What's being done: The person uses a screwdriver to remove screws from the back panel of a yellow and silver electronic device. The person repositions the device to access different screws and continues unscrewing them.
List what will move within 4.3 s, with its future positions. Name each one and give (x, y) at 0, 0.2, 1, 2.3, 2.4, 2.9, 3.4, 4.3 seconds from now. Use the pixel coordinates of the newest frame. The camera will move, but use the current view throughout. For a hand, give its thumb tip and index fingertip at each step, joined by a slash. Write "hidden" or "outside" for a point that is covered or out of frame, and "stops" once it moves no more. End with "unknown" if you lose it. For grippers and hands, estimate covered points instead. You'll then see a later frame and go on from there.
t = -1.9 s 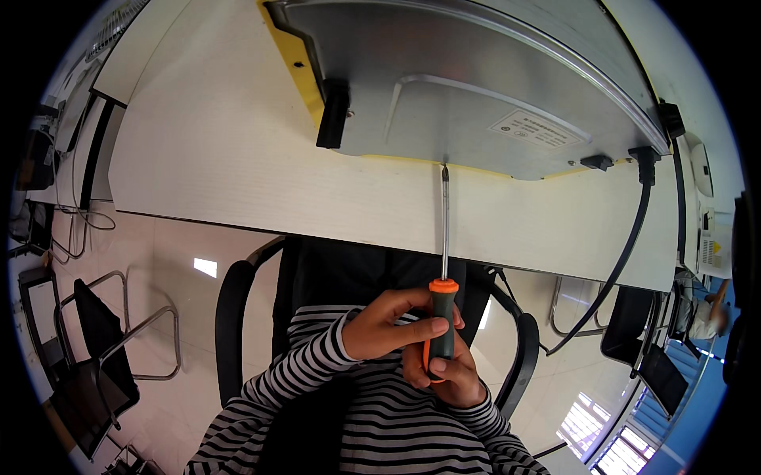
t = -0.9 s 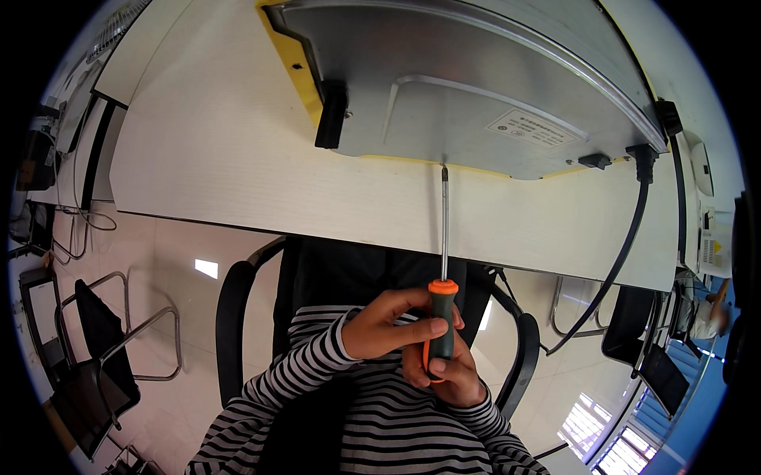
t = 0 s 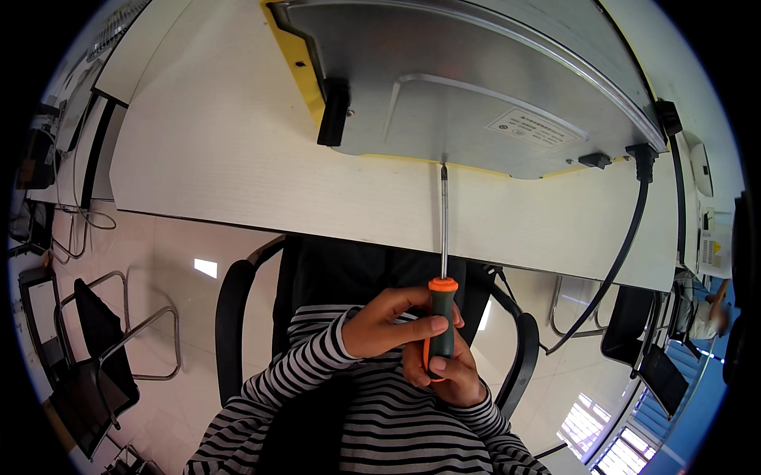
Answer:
orange and green screwdriver: (444, 287) (443, 287) (440, 285) (434, 285) (437, 288) (433, 284) (437, 285) (417, 287)
right hand: (432, 359)/(415, 334) (432, 359)/(415, 332) (447, 351)/(405, 340) (438, 361)/(402, 343) (451, 362)/(401, 352) (433, 356)/(394, 338) (438, 358)/(398, 340) (418, 349)/(391, 345)

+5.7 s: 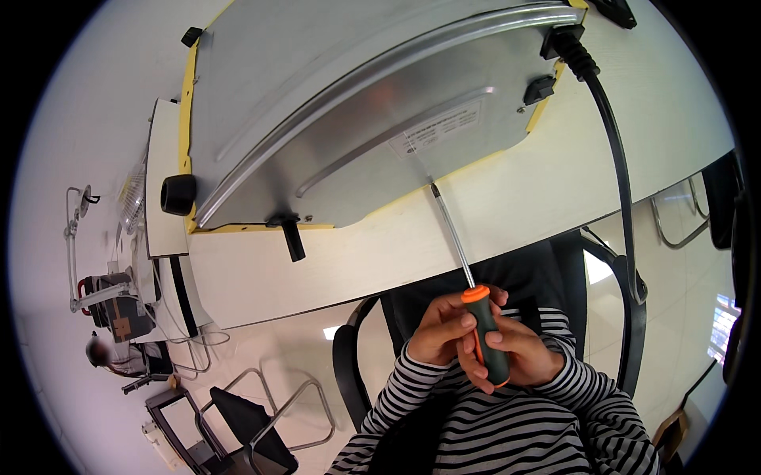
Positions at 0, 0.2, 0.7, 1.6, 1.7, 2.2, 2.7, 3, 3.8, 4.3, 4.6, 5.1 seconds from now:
orange and green screwdriver: (474, 294) (478, 293) (476, 292) (485, 287) (486, 286) (491, 287) (486, 289) (487, 291) (568, 267) stops
left hand: (467, 319)/(495, 304) (473, 316)/(499, 300) (476, 312)/(494, 293) (497, 308)/(506, 289) (499, 305)/(504, 286) (486, 310)/(515, 288) (486, 308)/(506, 289) (487, 320)/(514, 306) (556, 314)/(565, 275) (558, 305)/(566, 269) stops
right hand: (491, 333)/(467, 347) (496, 329)/(469, 344) (493, 330)/(472, 337) (503, 328)/(483, 335) (501, 332)/(479, 328) (524, 321)/(481, 331) (492, 370)/(488, 327) (523, 356)/(473, 353) (548, 333)/(549, 298) (550, 327)/(549, 293) (551, 327)/(551, 293) (563, 329)/(545, 292)

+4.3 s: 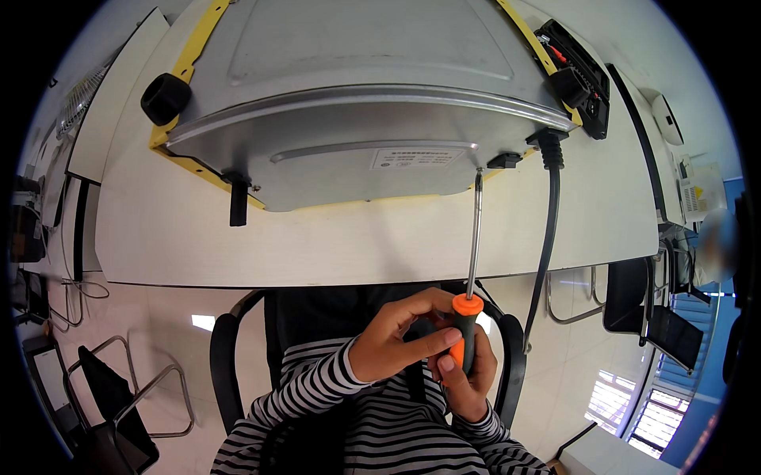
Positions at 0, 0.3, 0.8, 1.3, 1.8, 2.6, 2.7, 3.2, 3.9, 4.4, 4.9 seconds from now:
orange and green screwdriver: (467, 304) (471, 305) (470, 304) (478, 298) (491, 285) (497, 279) (507, 281) (490, 287) (500, 285) (497, 279) (484, 287)
left hand: (455, 338)/(467, 309) (457, 339)/(469, 311) (454, 338)/(467, 310) (468, 332)/(478, 300) (483, 333)/(488, 299) (492, 309)/(507, 295) (495, 312)/(508, 296) (505, 314)/(511, 307) (514, 310)/(518, 304) (512, 300)/(515, 301) (487, 310)/(501, 292)
right hand: (442, 357)/(444, 328) (443, 357)/(445, 328) (457, 359)/(441, 326) (465, 344)/(461, 313) (472, 338)/(498, 315) (497, 337)/(504, 310) (482, 334)/(517, 316) (471, 338)/(515, 315) (474, 331)/(514, 310) (473, 328)/(511, 307) (491, 339)/(483, 314)

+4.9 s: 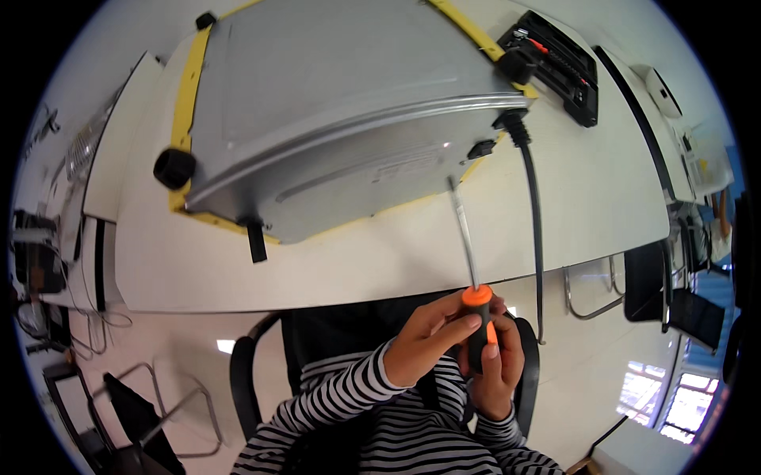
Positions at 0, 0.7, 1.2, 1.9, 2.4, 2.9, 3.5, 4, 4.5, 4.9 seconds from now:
orange and green screwdriver: (477, 294) (568, 278) (479, 310) (483, 322) (463, 323) (473, 320) (476, 317) (481, 318) (470, 312) (484, 315)
black power cord: (536, 217) (472, 236) (407, 280) (422, 265) stops
left hand: (478, 317)/(494, 298) (515, 271)/(524, 249) (407, 289)/(451, 286) (497, 334)/(517, 306) (477, 363)/(491, 333) (495, 357)/(511, 333) (495, 352)/(496, 319) (491, 347)/(495, 317) (492, 336)/(485, 305) (496, 332)/(504, 320)
right hand: (488, 345)/(481, 321) (572, 318)/(565, 309) (490, 347)/(489, 335) (496, 350)/(456, 359) (471, 394)/(474, 346) (505, 361)/(463, 363) (506, 372)/(470, 350) (511, 372)/(478, 341) (470, 373)/(482, 319) (521, 358)/(469, 345)

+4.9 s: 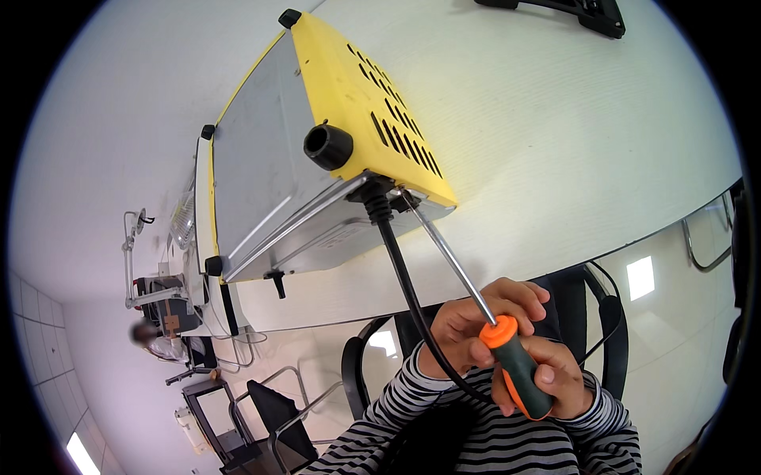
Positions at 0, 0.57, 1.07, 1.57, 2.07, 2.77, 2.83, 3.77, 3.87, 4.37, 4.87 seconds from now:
orange and green screwdriver: (496, 327) (494, 319) (494, 330) (492, 322) (494, 312) (515, 293) (516, 291) (532, 272) (530, 270) (526, 264) (534, 256)
left hand: (480, 353)/(527, 329) (493, 358)/(508, 310) (478, 353)/(524, 318) (487, 362)/(504, 298) (481, 332)/(512, 290) (350, 274)/(277, 218) (365, 229)/(288, 170) (378, 198)/(308, 150) (377, 197)/(309, 150) (376, 189)/(309, 146) (377, 187)/(311, 143)
right hand: (539, 375)/(492, 354) (498, 373)/(509, 330) (526, 377)/(493, 349) (498, 374)/(503, 331) (515, 352)/(484, 340) (536, 336)/(518, 299) (534, 337)/(521, 296) (535, 313)/(557, 262) (532, 314)/(551, 260) (536, 308)/(541, 256) (556, 293)/(563, 249)

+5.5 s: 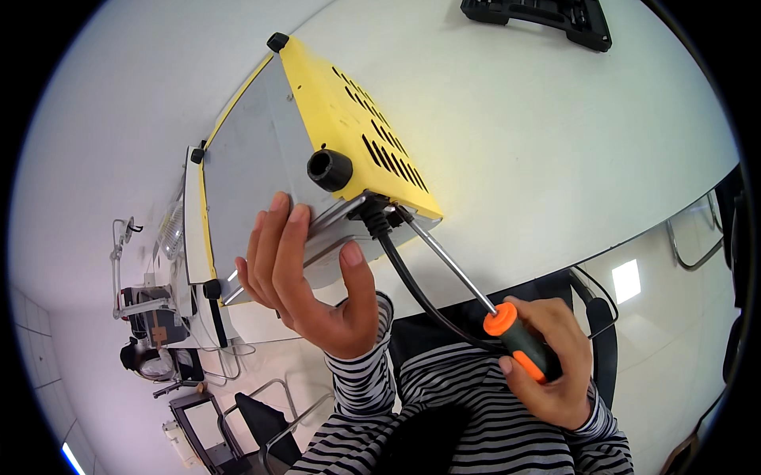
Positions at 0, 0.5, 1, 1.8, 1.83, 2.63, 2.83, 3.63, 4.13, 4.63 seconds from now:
orange and green screwdriver: (498, 316) (502, 312) (518, 307) (523, 305) (525, 304) (519, 307) (522, 306) (515, 306) (517, 304) (505, 312)
right hand: (509, 357)/(517, 302) (514, 340)/(517, 296) (536, 327)/(545, 294) (541, 328)/(548, 287) (547, 327)/(552, 286) (529, 329)/(544, 297) (528, 327)/(547, 290) (515, 324)/(537, 291) (521, 326)/(534, 291) (512, 341)/(515, 302)

